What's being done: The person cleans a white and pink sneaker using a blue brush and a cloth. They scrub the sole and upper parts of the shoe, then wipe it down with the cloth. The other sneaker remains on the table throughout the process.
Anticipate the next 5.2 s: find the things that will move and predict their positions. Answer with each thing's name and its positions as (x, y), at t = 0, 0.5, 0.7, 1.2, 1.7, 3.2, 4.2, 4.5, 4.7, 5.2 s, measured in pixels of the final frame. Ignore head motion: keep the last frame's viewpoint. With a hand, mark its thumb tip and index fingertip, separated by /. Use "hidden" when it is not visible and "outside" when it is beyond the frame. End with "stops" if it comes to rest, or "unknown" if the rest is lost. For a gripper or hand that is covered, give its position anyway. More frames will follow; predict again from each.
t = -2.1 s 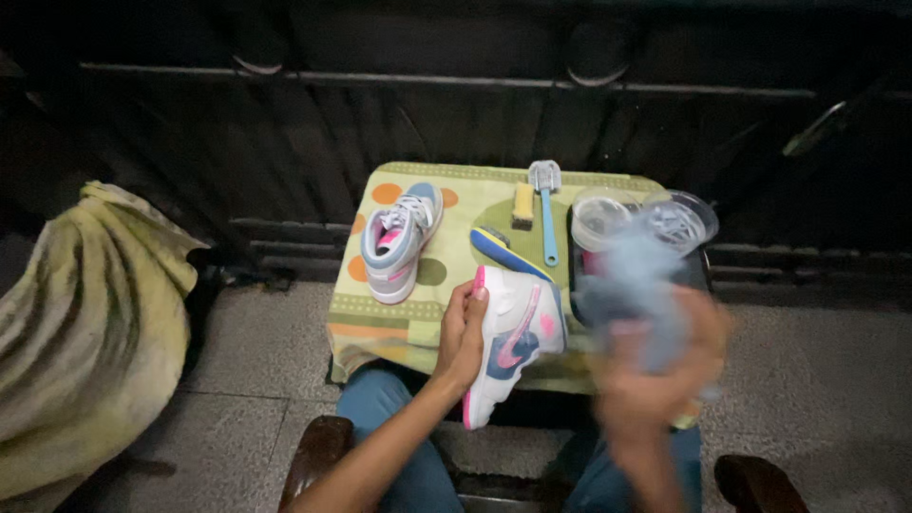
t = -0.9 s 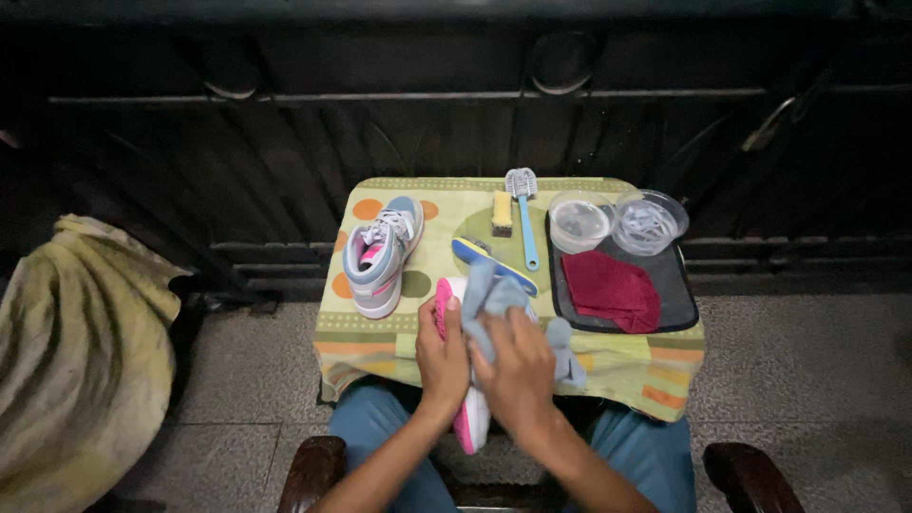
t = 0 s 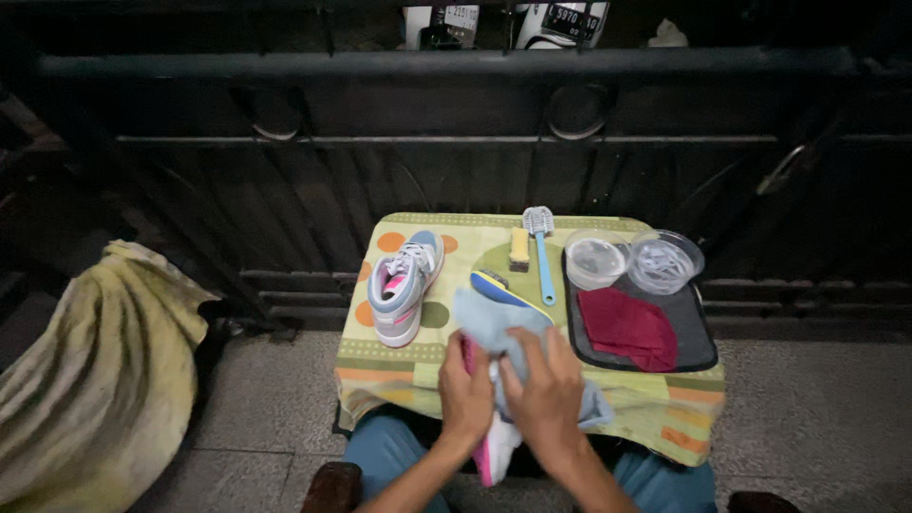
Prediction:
white and pink sneaker without laces: (493, 413) (500, 372) (511, 377) (496, 376) (500, 390) (553, 403) (480, 356) (501, 348) (529, 365) (537, 370)
light blue cloth: (513, 342) (569, 327) (617, 349) (595, 343) (595, 347) (652, 428) (644, 340) (635, 342) stops
blue and yellow scrub brush: (502, 292) (502, 292) (502, 292) (502, 292) (502, 292) (502, 292) (502, 292) (502, 292) (506, 292) (623, 248)
left hand: (480, 346)/(477, 335) (491, 340)/(479, 317) (500, 357)/(493, 324) (499, 362)/(489, 325) (495, 368)/(495, 344) (561, 461)/(533, 339) (482, 356)/(480, 325) (521, 387)/(466, 289) (542, 426)/(496, 304) (559, 424)/(500, 310)
right hand: (505, 355)/(511, 330) (545, 349)/(548, 337) (577, 307)/(589, 299) (536, 327)/(539, 322) (528, 351)/(539, 327) (589, 323)/(581, 336) (613, 340)/(625, 307) (563, 306)/(573, 290) (511, 313)/(511, 282) (618, 259)/(634, 242)

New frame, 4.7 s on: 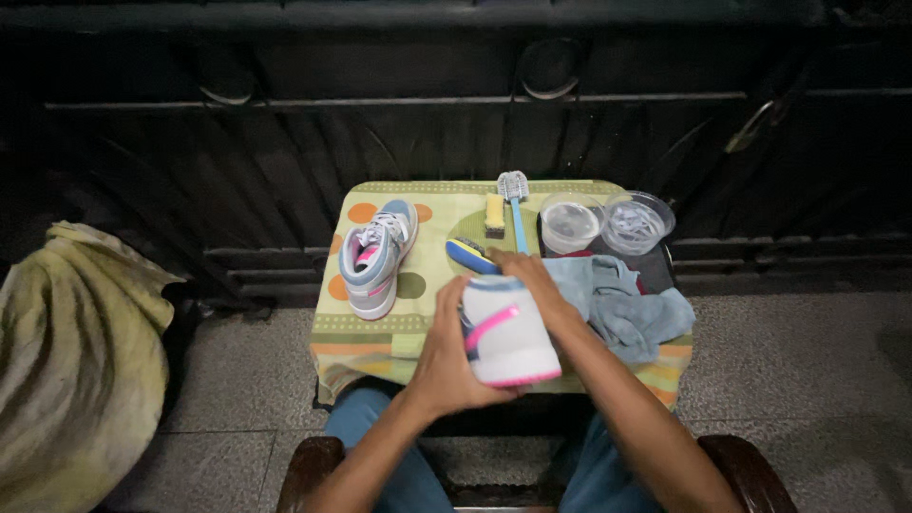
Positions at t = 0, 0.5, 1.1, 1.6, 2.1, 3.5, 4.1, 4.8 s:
white and pink sneaker without laces: (504, 332) (512, 337) (496, 341) (506, 334) (497, 343) (481, 339) (481, 344) (491, 345)
blue and yellow scrub brush: (479, 259) (595, 208) (586, 212) (587, 208) (539, 290) (548, 315) (533, 334) (562, 292)
left hand: (518, 391)/(469, 272) (535, 388)/(474, 279) (516, 357)/(464, 275) (535, 371)/(472, 281) (529, 386)/(482, 284) (522, 374)/(471, 289) (519, 380)/(482, 291) (519, 379)/(483, 292)
right hand: (486, 282)/(485, 251) (591, 223)/(607, 206) (588, 229)/(596, 210) (595, 231)/(604, 203) (547, 296)/(568, 308) (549, 310)/(566, 323) (511, 333)/(532, 344) (565, 284)/(569, 292)

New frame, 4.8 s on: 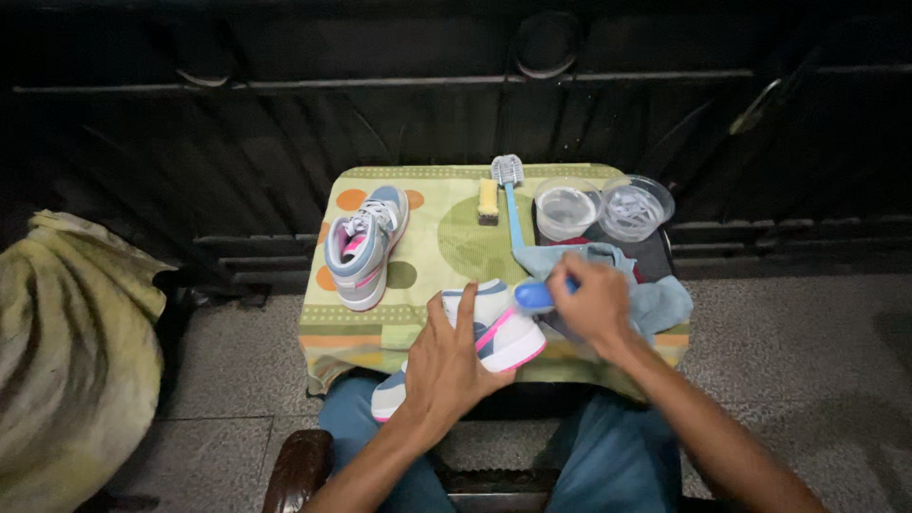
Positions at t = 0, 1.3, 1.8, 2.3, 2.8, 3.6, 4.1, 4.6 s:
white and pink sneaker without laces: (482, 336) (491, 339) (500, 343) (504, 352) (483, 337) (479, 336) (492, 343) (497, 348)
blue and yellow scrub brush: (547, 294) (549, 328) (570, 309) (571, 307) (524, 353) (520, 331) (532, 310) (544, 296)
left hand: (511, 370)/(473, 283) (518, 383)/(482, 288) (517, 391)/(481, 293) (517, 403)/(483, 300) (513, 385)/(475, 291) (514, 377)/(467, 278) (513, 387)/(479, 288) (514, 392)/(492, 298)
right hand: (558, 272)/(563, 280) (559, 300)/(565, 318) (588, 277)/(587, 305) (581, 281)/(583, 300) (532, 321)/(545, 332) (526, 306)/(534, 313) (548, 290)/(548, 299) (566, 276)/(566, 293)

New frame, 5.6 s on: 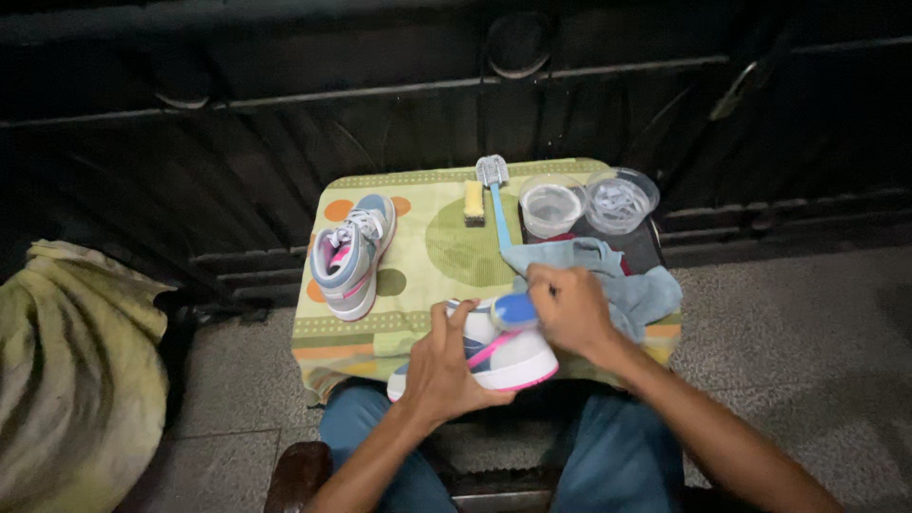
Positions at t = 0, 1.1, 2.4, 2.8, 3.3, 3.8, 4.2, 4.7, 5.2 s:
white and pink sneaker without laces: (492, 353) (495, 366) (461, 387) (455, 388) (460, 384) (461, 384) (461, 383) (431, 354) (461, 386)
light blue cloth: (604, 284) (604, 284) (604, 284) (604, 284) (604, 284) (604, 284) (604, 284) (574, 300) (545, 286)
blue and yellow scrub brush: (524, 308) (523, 317) (539, 299) (529, 322) (533, 303) (529, 317) (511, 350) (559, 249) (514, 347)
left hand: (510, 395)/(474, 302) (502, 425)/(461, 311) (401, 329)/(499, 356) (401, 318)/(503, 349) (415, 330)/(495, 340) (425, 320)/(494, 328) (412, 320)/(500, 335) (374, 300)/(456, 292) (405, 320)/(498, 324)
right hand: (537, 285)/(541, 303) (526, 287)/(543, 318) (544, 278)/(552, 297) (547, 297)/(551, 320) (539, 280)/(552, 297) (531, 301)/(542, 311) (509, 336)/(526, 338) (540, 284)/(569, 249) (522, 367)/(508, 313)

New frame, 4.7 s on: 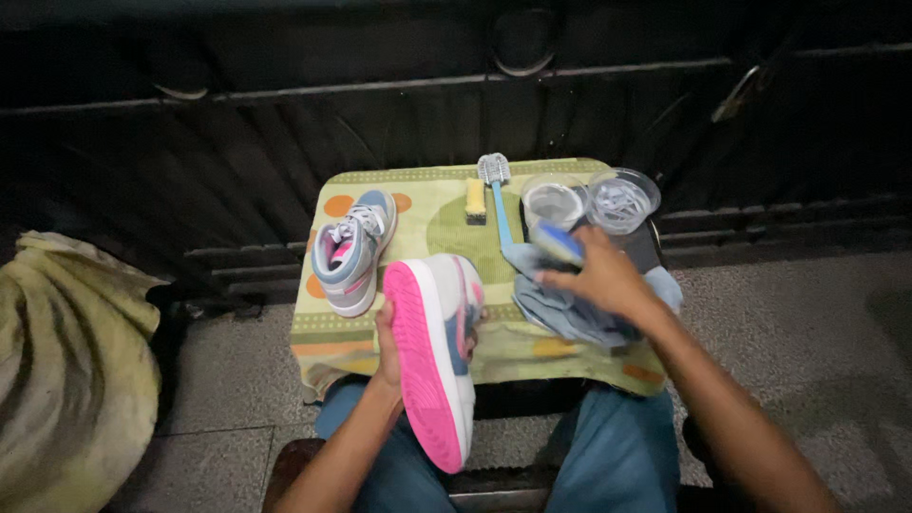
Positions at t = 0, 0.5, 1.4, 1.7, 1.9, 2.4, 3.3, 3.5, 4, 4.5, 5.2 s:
white and pink sneaker without laces: (433, 349) (463, 381) (508, 369) (503, 361) (501, 350) (489, 334) (468, 311) stops
light blue cloth: (577, 296) (552, 281) (532, 267) (504, 280) (539, 277) (560, 263) (549, 282) (540, 287) (539, 261) (526, 261) (526, 261)
blue and yellow scrub brush: (561, 245) (517, 343) (554, 323) (535, 309) (585, 272) (627, 236) (548, 265) (547, 243) (578, 181) (546, 207) (566, 185)
left hand: (377, 294)/(459, 287) (408, 314)/(501, 319) (535, 414)/(496, 304) (531, 403)/(475, 303) (526, 401)/(474, 298) (515, 385)/(453, 285) (504, 349)/(431, 270) (503, 347)/(429, 269) (509, 355)/(435, 273) (503, 350)/(429, 271) (506, 351)/(427, 269)
right hand: (543, 280)/(572, 246) (525, 363)/(512, 309) (556, 328)/(535, 306) (537, 312)/(524, 292) (556, 282)/(567, 267) (586, 235)/(607, 228) (556, 290)/(551, 258) (548, 266)/(560, 244) (548, 205)/(571, 219) (530, 230)/(554, 212) (566, 198)/(584, 181)

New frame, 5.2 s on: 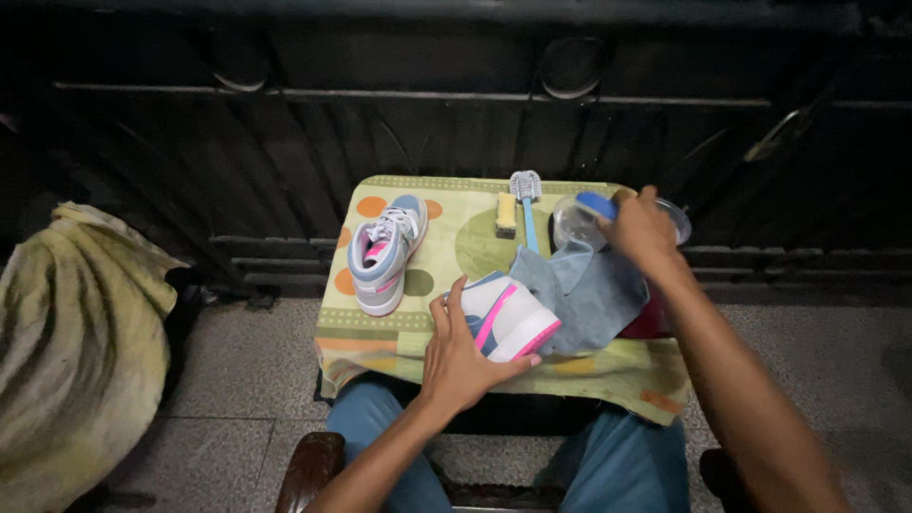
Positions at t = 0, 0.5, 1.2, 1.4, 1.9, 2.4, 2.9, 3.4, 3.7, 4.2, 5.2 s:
white and pink sneaker without laces: (502, 322) (505, 331) (537, 381) (539, 403) (516, 387) (512, 399) (510, 385) (518, 373) (526, 367) (521, 366) (506, 352)
blue and yellow scrub brush: (598, 208) (570, 218) (539, 279) (532, 292) (553, 291) (537, 307) (554, 293) (556, 300) (573, 296) (584, 282) (534, 349)
left hand: (537, 364)/(463, 276) (541, 381)/(471, 275) (540, 408)/(488, 282) (525, 402)/(539, 370) (536, 372)/(534, 329) (544, 364)/(526, 326) (541, 349)/(529, 328) (549, 363)/(524, 306) (549, 361)/(526, 302) (532, 362)/(516, 301) (507, 327)/(505, 297)
right hand: (598, 221)/(616, 207) (569, 245)/(576, 229) (539, 304)/(536, 279) (531, 313)/(528, 295) (554, 308)/(543, 265) (528, 324)/(525, 284) (540, 313)/(548, 273) (562, 285)/(568, 291) (585, 276)/(595, 288) (602, 264)/(608, 277) (540, 324)/(553, 338)

